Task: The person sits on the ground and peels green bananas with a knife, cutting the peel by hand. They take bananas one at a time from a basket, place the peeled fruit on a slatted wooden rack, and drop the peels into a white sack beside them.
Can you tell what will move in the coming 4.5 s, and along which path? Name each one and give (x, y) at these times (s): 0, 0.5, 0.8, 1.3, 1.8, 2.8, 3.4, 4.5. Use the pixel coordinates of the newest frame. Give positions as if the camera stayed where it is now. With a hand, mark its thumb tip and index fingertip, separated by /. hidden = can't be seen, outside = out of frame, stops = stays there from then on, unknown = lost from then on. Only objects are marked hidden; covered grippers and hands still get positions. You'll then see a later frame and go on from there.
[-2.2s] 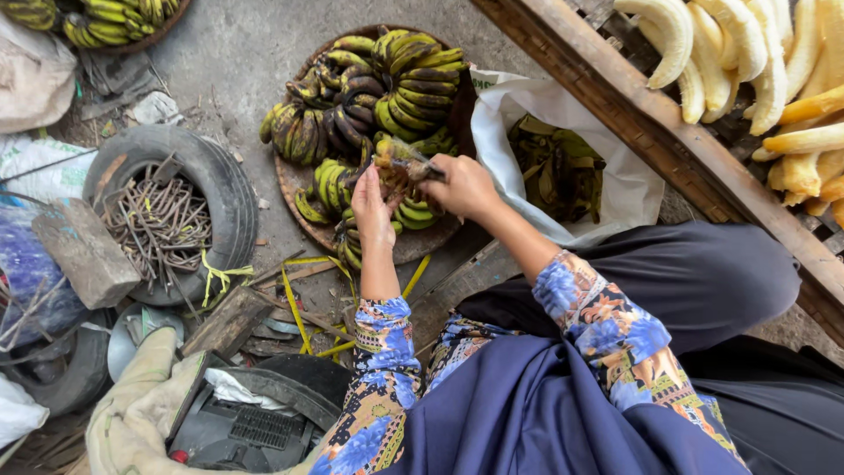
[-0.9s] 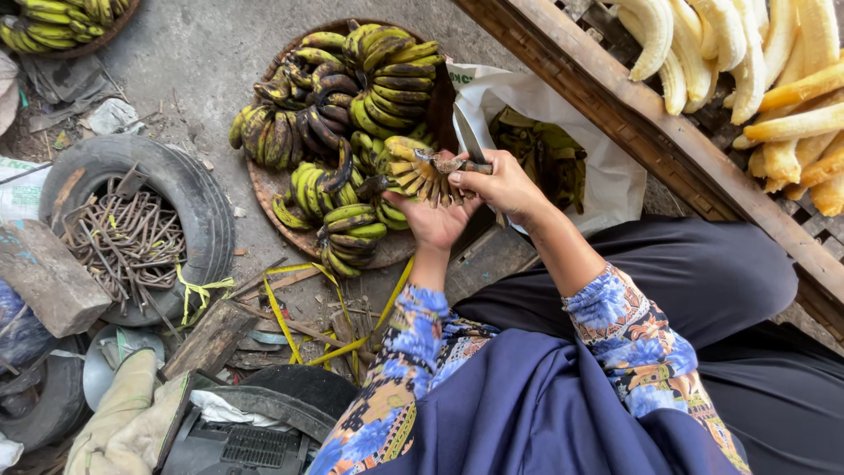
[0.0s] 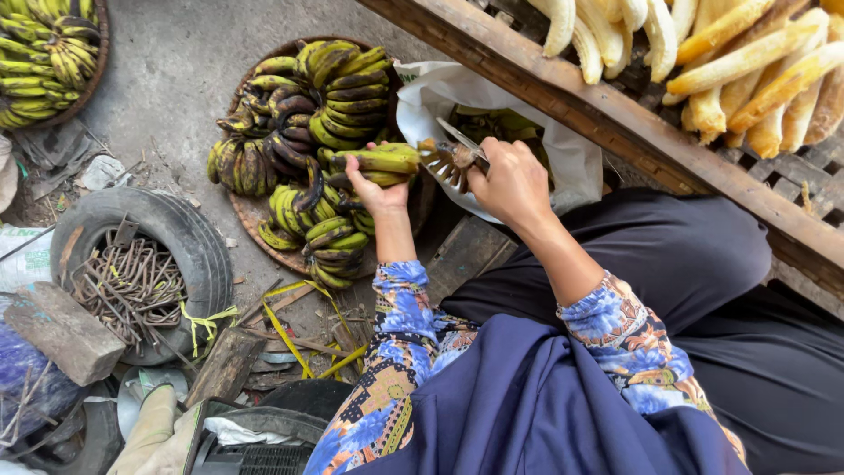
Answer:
kitchen knife with dark handle: (468, 145) (507, 115) (500, 128) (542, 108) (515, 159) (493, 144) hidden (520, 142)
small bunch of green bananas: (376, 164) (339, 209) (334, 203) hidden hidden hidden hidden hidden
banana: hidden hidden hidden (344, 179) (490, 151) (492, 166) (407, 143) (476, 159)
left hand: (343, 152)/(362, 141) (316, 185)/(333, 179) (321, 168)/(333, 181) (355, 173)/(357, 176) (504, 167)/(492, 130) (491, 176)/(486, 145) (366, 149)/(360, 116) (452, 138)/(474, 129)
right hand: (472, 167)/(490, 163) (485, 144)/(517, 107) (489, 149)/(503, 119) (547, 125)/(534, 105) (523, 179)/(519, 136) (501, 147)/(504, 148) (527, 143)/(545, 142) (502, 138)/(502, 144)

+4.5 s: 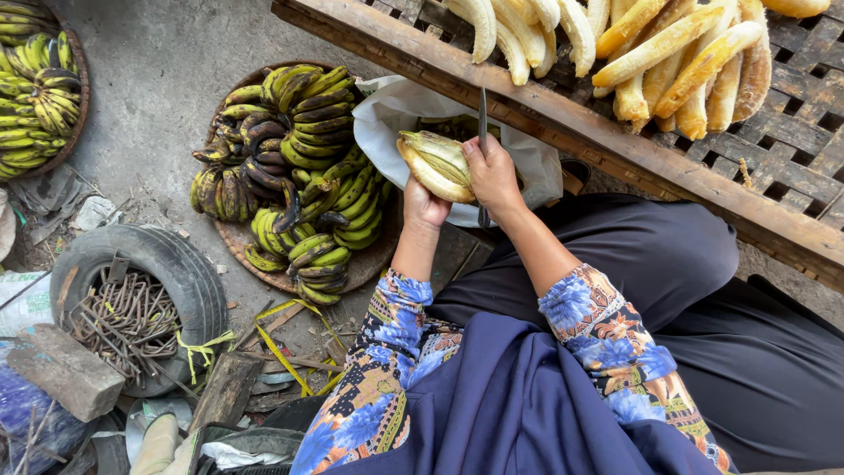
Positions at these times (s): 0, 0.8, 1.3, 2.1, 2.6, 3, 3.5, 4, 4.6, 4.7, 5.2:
kitchen knife with dark handle: (483, 145) (471, 138) (596, 130) (684, 140) (667, 144) (561, 161) (450, 179) (456, 207) (468, 145) (484, 132) (455, 151)
banana: (437, 166) (422, 182) (461, 148) (675, 27) stops
banana: hidden hidden hidden hidden (310, 181) (310, 183) (417, 168) (417, 175) (432, 217) (428, 229) (450, 170)
left hand: (418, 148)/(439, 136) (422, 174)/(415, 154) (436, 127)/(450, 104) (365, 185)/(347, 180) (331, 196)/(320, 165) (300, 178)/(295, 169) (406, 162)/(426, 160) (390, 156)/(422, 159) (436, 202)/(442, 190) (433, 211)/(438, 205) (436, 163)/(458, 152)
right hand: (465, 143)/(466, 149) (466, 143)/(472, 136) (578, 118)/(568, 106) (719, 104)/(712, 102) (684, 108)/(683, 107) (515, 143)/(527, 115) (453, 188)/(452, 144) (439, 221)/(441, 189) (471, 157)/(480, 137) (486, 146)/(496, 125) (450, 172)/(461, 156)

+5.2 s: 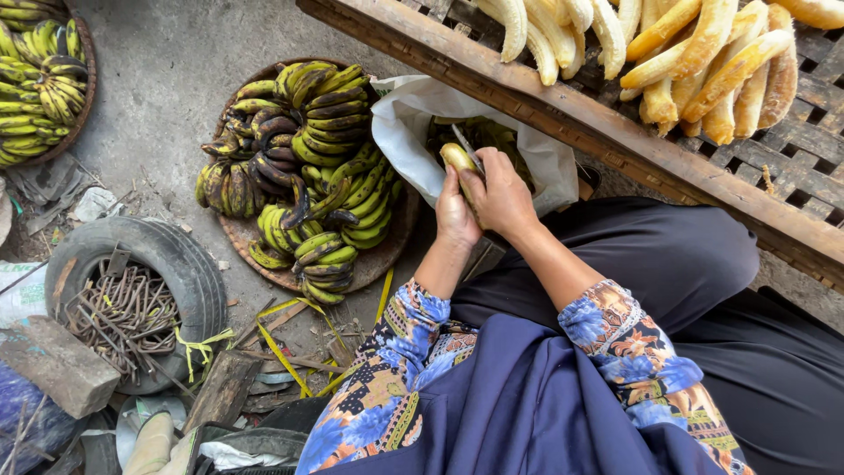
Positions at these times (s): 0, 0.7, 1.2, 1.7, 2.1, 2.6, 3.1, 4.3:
kitchen knife with dark handle: (471, 152) (499, 133) (502, 136) (514, 138) (639, 106) (741, 143) (723, 157) (479, 194)
banana: (463, 172) (469, 176) (476, 165) (485, 160) (593, 130) (714, 77) (727, 59) (727, 59)
banana: hidden hidden hidden hidden hidden hidden (337, 198) (451, 166)
left hand: (448, 164)/(470, 154) (452, 160)/(464, 151) (454, 158)/(464, 149) (458, 151)/(462, 143) (431, 139)/(436, 129) (427, 178)/(419, 166) (359, 199)/(324, 180) (411, 155)/(447, 145)
right hand: (465, 173)/(476, 157) (491, 142)/(494, 138) (474, 149)/(481, 142) (479, 147)/(488, 137) (590, 107)/(605, 99) (750, 49)/(729, 55) (749, 61)/(729, 53) (473, 208)/(480, 157)

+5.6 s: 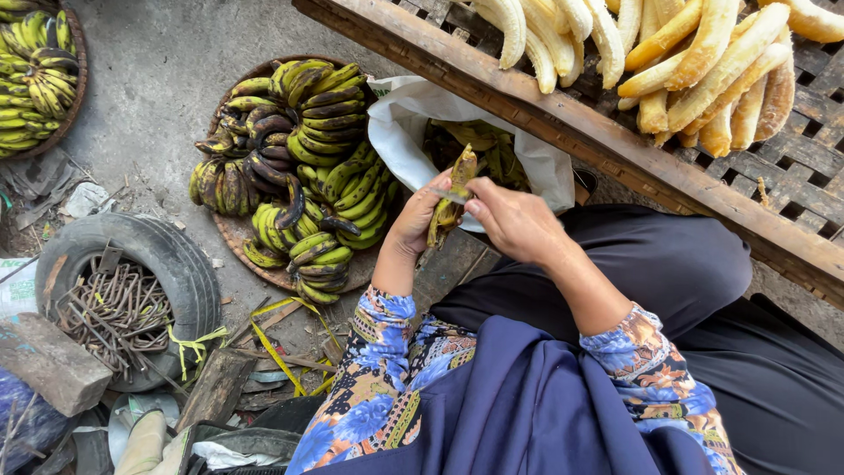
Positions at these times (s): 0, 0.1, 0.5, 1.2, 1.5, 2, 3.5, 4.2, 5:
kitchen knife with dark handle: (462, 198) (471, 174) (485, 146) (477, 148) (509, 137) (487, 153) (781, 208) (750, 153) (491, 188)
banana: (451, 198) (446, 199) (425, 204) (462, 197) (429, 182) (404, 173) hidden hidden (763, 98)
dark-skinned banana: hidden hidden hidden hidden (339, 225) (339, 225) (339, 225) (343, 227) (405, 202)
left hand: (444, 180)/(462, 164) (441, 181)/(462, 171) (415, 182)/(437, 176) (448, 177)/(465, 167) (415, 166)/(427, 155) (397, 164)/(396, 153) (378, 216)/(369, 207) (332, 230)/(334, 215) (409, 208)/(408, 188)
right hand: (472, 204)/(472, 191) (483, 183)/(486, 170) (500, 159)/(501, 136) (471, 162)/(467, 159) (491, 149)/(489, 147) (477, 156)/(480, 147) (786, 143)/(787, 136) (727, 144)/(733, 118) (503, 199)/(489, 155)

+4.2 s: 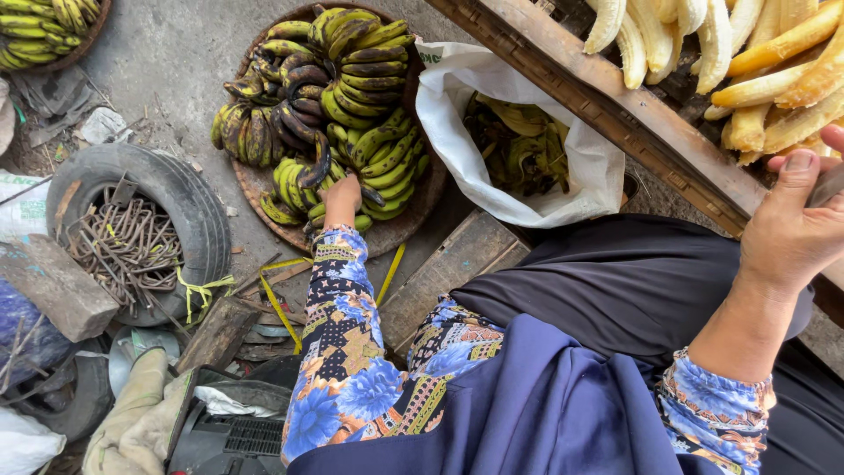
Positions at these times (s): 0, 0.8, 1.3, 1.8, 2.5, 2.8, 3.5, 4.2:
kitchen knife with dark handle: (824, 185) (541, 181) (534, 206) (524, 182) (526, 120) (521, 134) (552, 123) (540, 124)
dark-skinned banana: (365, 194) (442, 181) (489, 211) (504, 185) (430, 137) (492, 166) (478, 157) (429, 150)
left hand: (352, 194)/(356, 179) (441, 186)/(443, 164) (482, 200)/(500, 185) (511, 180)/(511, 149) (423, 144)/(404, 109) (483, 171)/(479, 132) (452, 156)/(455, 126) (372, 123)/(402, 103)
right hand: (801, 171)/(815, 143) (553, 195)/(544, 145) (522, 209)/(523, 164) (503, 183)/(522, 163) (533, 123)/(536, 120) (498, 151)/(502, 143) (532, 133)/(528, 144) (534, 133)/(543, 141)

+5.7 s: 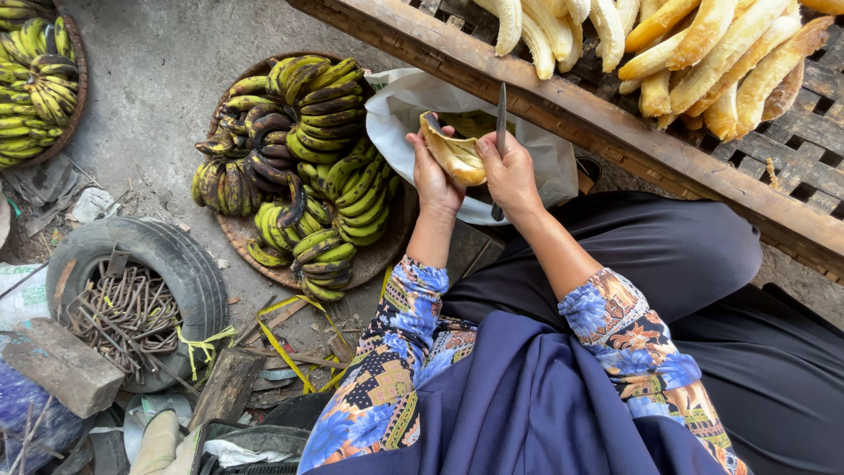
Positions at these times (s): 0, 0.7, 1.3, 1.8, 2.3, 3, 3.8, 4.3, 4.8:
kitchen knife with dark handle: (501, 142) (490, 137) (474, 152) (464, 151) (512, 122) (733, 149) (690, 146) (670, 157) (655, 148)
dark-skinned banana: (452, 153) (444, 149) (446, 166) (456, 168) (449, 181) (578, 42) (640, 20) stops
left hand: (407, 135)/(432, 116) (439, 144)/(423, 123) (465, 187)/(467, 159) (469, 172)/(456, 144) (449, 184)/(464, 151) (569, 28)/outside (328, 186)/(305, 178) (350, 154)/(320, 143) (328, 201)/(306, 197)
right hand: (479, 141)/(478, 146) (472, 148)/(470, 154) (467, 157)/(473, 152) (457, 173)/(474, 145) (487, 136)/(507, 130) (711, 113)/(744, 110) (683, 111)/(717, 107) (683, 121)/(681, 130) (643, 120)/(669, 115)

